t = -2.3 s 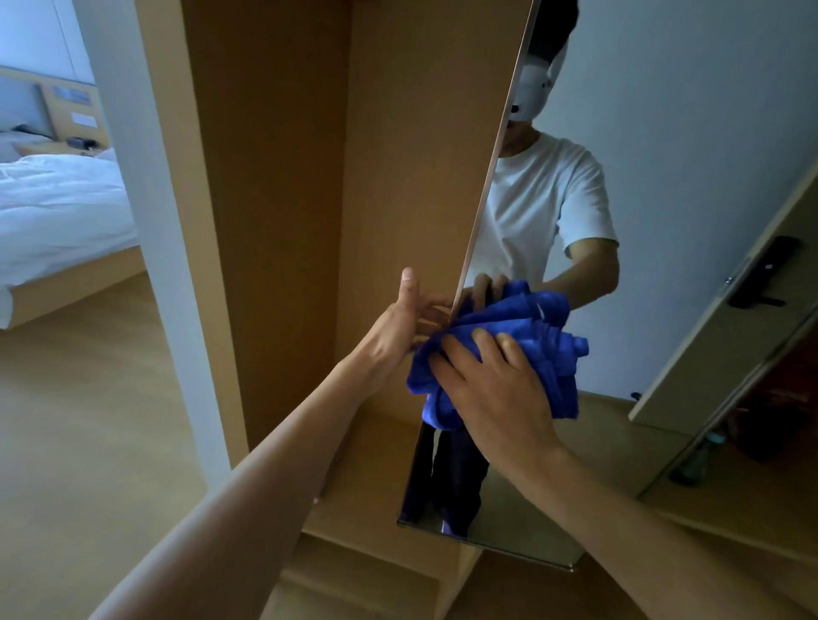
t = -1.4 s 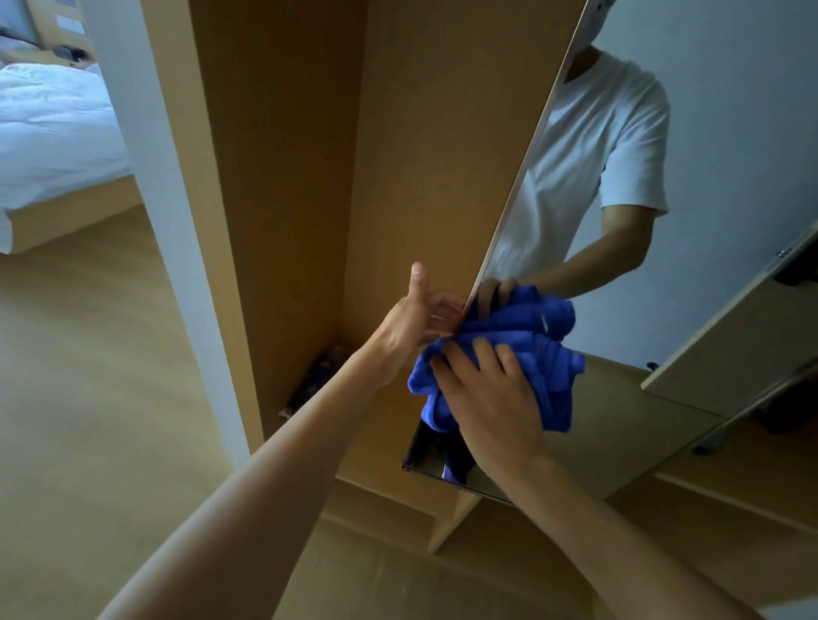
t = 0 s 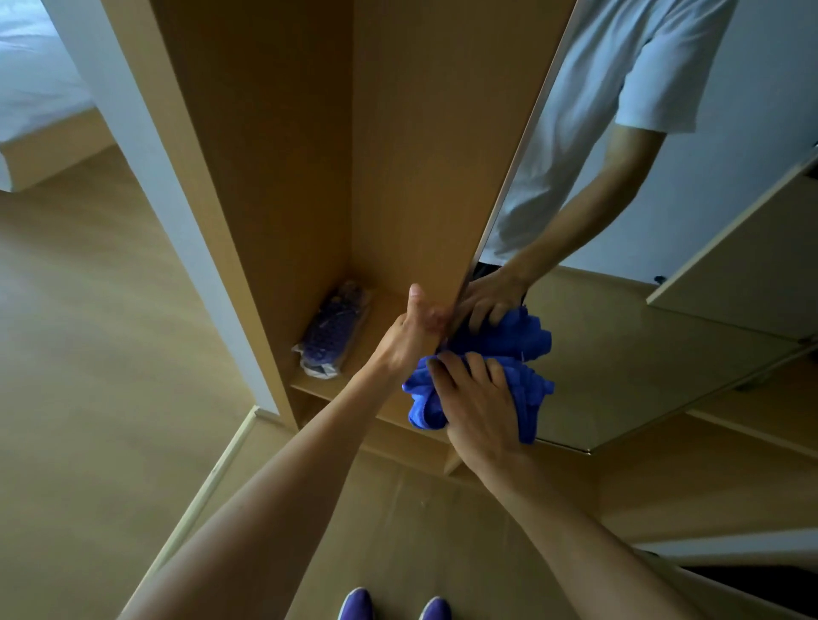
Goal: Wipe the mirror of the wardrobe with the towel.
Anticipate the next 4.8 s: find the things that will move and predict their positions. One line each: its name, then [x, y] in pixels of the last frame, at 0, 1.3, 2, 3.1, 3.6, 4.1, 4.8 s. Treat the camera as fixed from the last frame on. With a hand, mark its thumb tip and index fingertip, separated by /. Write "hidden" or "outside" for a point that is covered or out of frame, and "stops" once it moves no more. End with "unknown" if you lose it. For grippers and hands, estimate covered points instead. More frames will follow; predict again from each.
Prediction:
blue towel: [501, 387] [481, 404] [476, 448] [425, 446] [481, 457] [472, 454] [502, 462]
framed wardrobe mirror door: [652, 192] [590, 256] [578, 282] [563, 295] [562, 295] [556, 283] [557, 272]
left hand: [416, 284]/[460, 319] [401, 321]/[440, 351] [410, 353]/[431, 359] [419, 374]/[423, 366] [428, 391]/[430, 364] [433, 402]/[422, 363] [451, 411]/[417, 368]
right hand: [450, 396]/[441, 365] [430, 409]/[426, 382] [446, 445]/[436, 421] [432, 433]/[422, 428] [494, 444]/[487, 438] [491, 442]/[481, 437] [518, 450]/[508, 445]

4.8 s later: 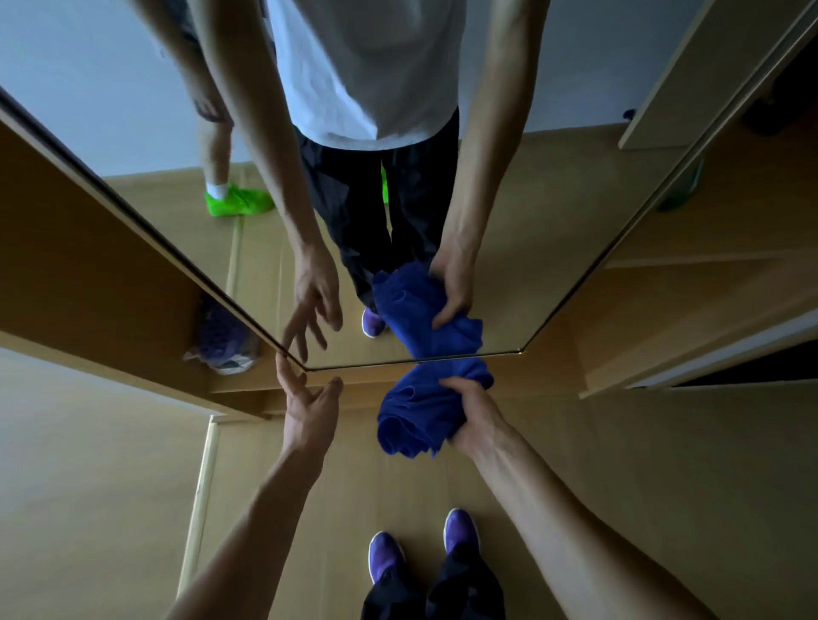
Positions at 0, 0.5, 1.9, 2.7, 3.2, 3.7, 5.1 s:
blue towel: [424, 404] [491, 400] [583, 369] [633, 328] [759, 233] [735, 252] hidden
framed wardrobe mirror door: [403, 147] [400, 149] [400, 36] outside outside outside hidden
left hand: [337, 379]/[278, 345] [400, 379]/[358, 370] [556, 335]/[569, 297] [578, 310]/[591, 285] [644, 253]/[655, 194] [673, 242]/[714, 182] unknown
right hand: [437, 385]/[429, 381] [501, 380]/[496, 379] [581, 355]/[579, 328] [641, 289]/[637, 288] [767, 194]/[816, 210] [761, 191]/[766, 216] unknown

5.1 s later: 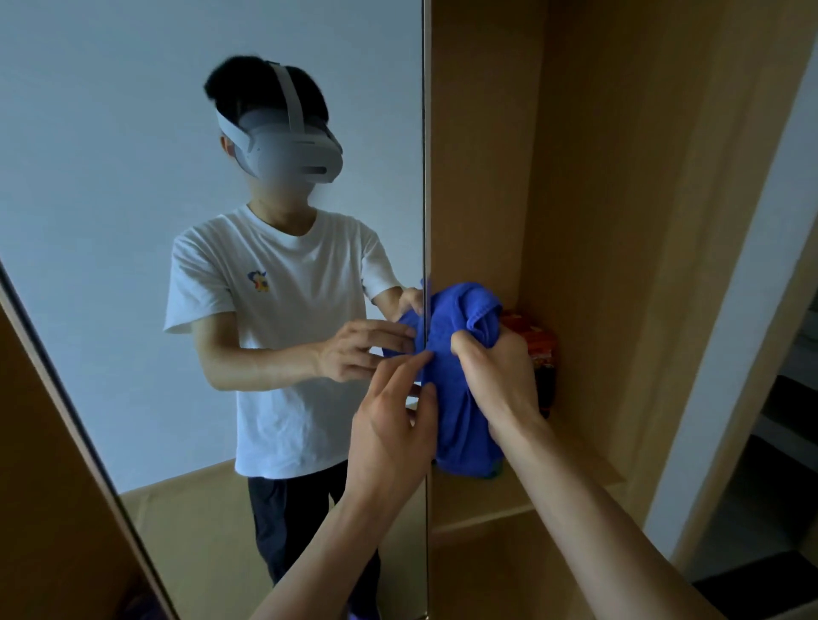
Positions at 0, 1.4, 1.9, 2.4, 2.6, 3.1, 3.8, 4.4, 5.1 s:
blue towel: [460, 377] [467, 233] [471, 259] [476, 128] [478, 133] [480, 136] outside outside outside
framed wardrobe mirror door: [243, 307] [218, 267] [224, 268] [222, 255] [220, 248] [216, 235] [227, 174] [225, 151] [218, 136]
left hand: [426, 381]/[432, 346] [426, 237]/[432, 204] [426, 235]/[437, 225] [428, 129]/[430, 94] [427, 128]/[435, 103] [425, 112]/[442, 99] outside outside outside
right hand: [457, 341]/[470, 356] [469, 194]/[493, 209] [462, 215]/[495, 220] [461, 69]/[490, 71] [465, 85]/[505, 84] [464, 78]/[501, 71] outside outside outside

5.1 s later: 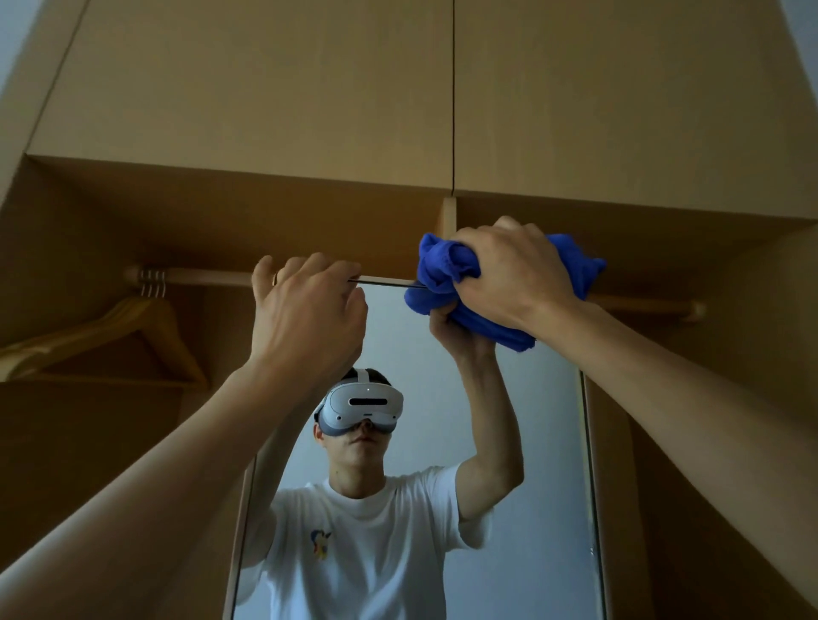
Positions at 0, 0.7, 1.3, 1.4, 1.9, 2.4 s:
blue towel: [486, 284] [473, 281] [345, 274] [334, 274] [376, 362] [514, 509]
framed wardrobe mirror door: [422, 473] [424, 478] [424, 488] [424, 494] [421, 546] [421, 546]
left hand: [352, 281]/[356, 265] [299, 282]/[317, 257] [265, 282]/[269, 246] [264, 285]/[265, 245] [300, 352]/[314, 306] [421, 463]/[433, 399]
right hand: [459, 267]/[457, 266] [451, 267]/[443, 263] [321, 258]/[315, 249] [314, 262]/[302, 242] [376, 356]/[370, 308] [517, 467]/[503, 456]

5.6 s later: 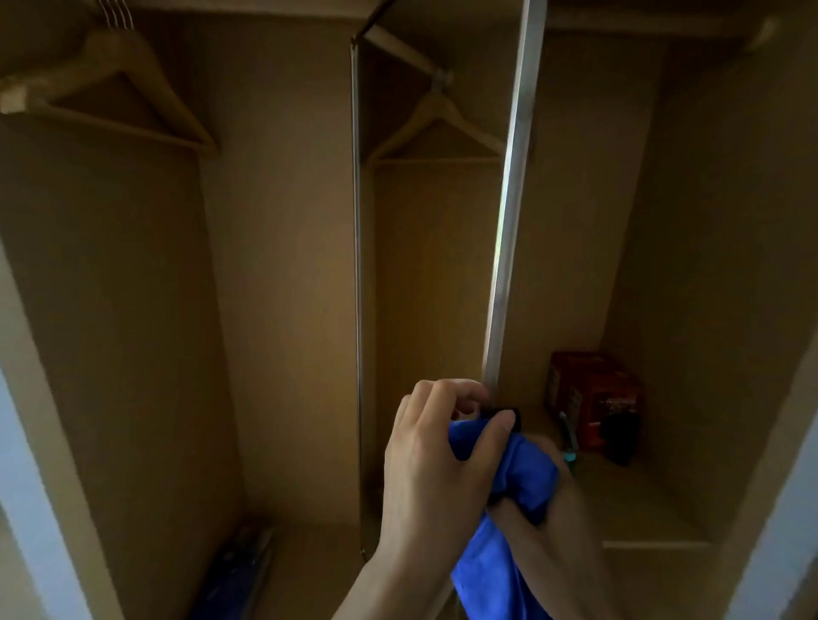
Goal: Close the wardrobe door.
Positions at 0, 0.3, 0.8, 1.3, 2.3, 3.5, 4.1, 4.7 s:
blue towel: [501, 511] [456, 524] [413, 516] [400, 516] [404, 457] [404, 416] [412, 425] [455, 480]
framed wardrobe mirror door: [435, 294] [417, 310] [400, 305] [398, 300] [401, 280] [402, 270] [405, 273] [404, 298]
left hand: [510, 414]/[494, 399] [457, 404]/[426, 394] [408, 390]/[392, 381] [405, 384]/[391, 383] [404, 342]/[393, 345] [400, 316]/[394, 321] [399, 334]/[397, 341] [441, 450]/[428, 442]
right hand: [500, 486]/[487, 471] [438, 502]/[436, 474] [397, 489]/[401, 470] [392, 496]/[404, 468] [396, 425]/[400, 407] [396, 384]/[400, 370] [402, 395]/[401, 381] [451, 444]/[447, 431]

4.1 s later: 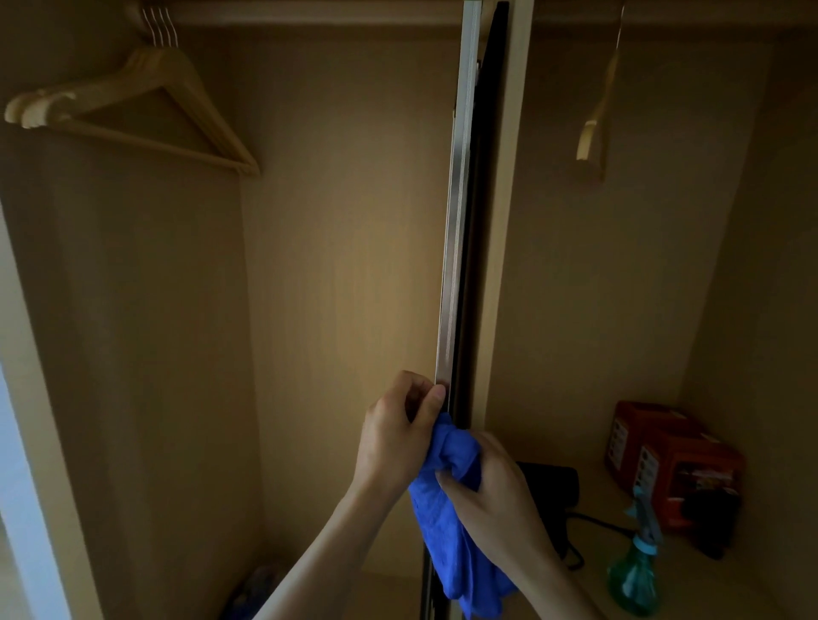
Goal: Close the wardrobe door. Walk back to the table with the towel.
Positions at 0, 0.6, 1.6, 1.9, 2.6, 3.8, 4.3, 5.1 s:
blue towel: [450, 514] [506, 604] outside outside hidden hidden hidden hidden
framed wardrobe mirror door: [449, 313] [447, 345] [447, 345] [447, 345] hidden hidden hidden hidden
left hand: [438, 389]/[436, 397] [488, 556]/[470, 535] outside outside unknown
right hand: [439, 468]/[439, 452] [501, 549]/[496, 526] outside outside unknown

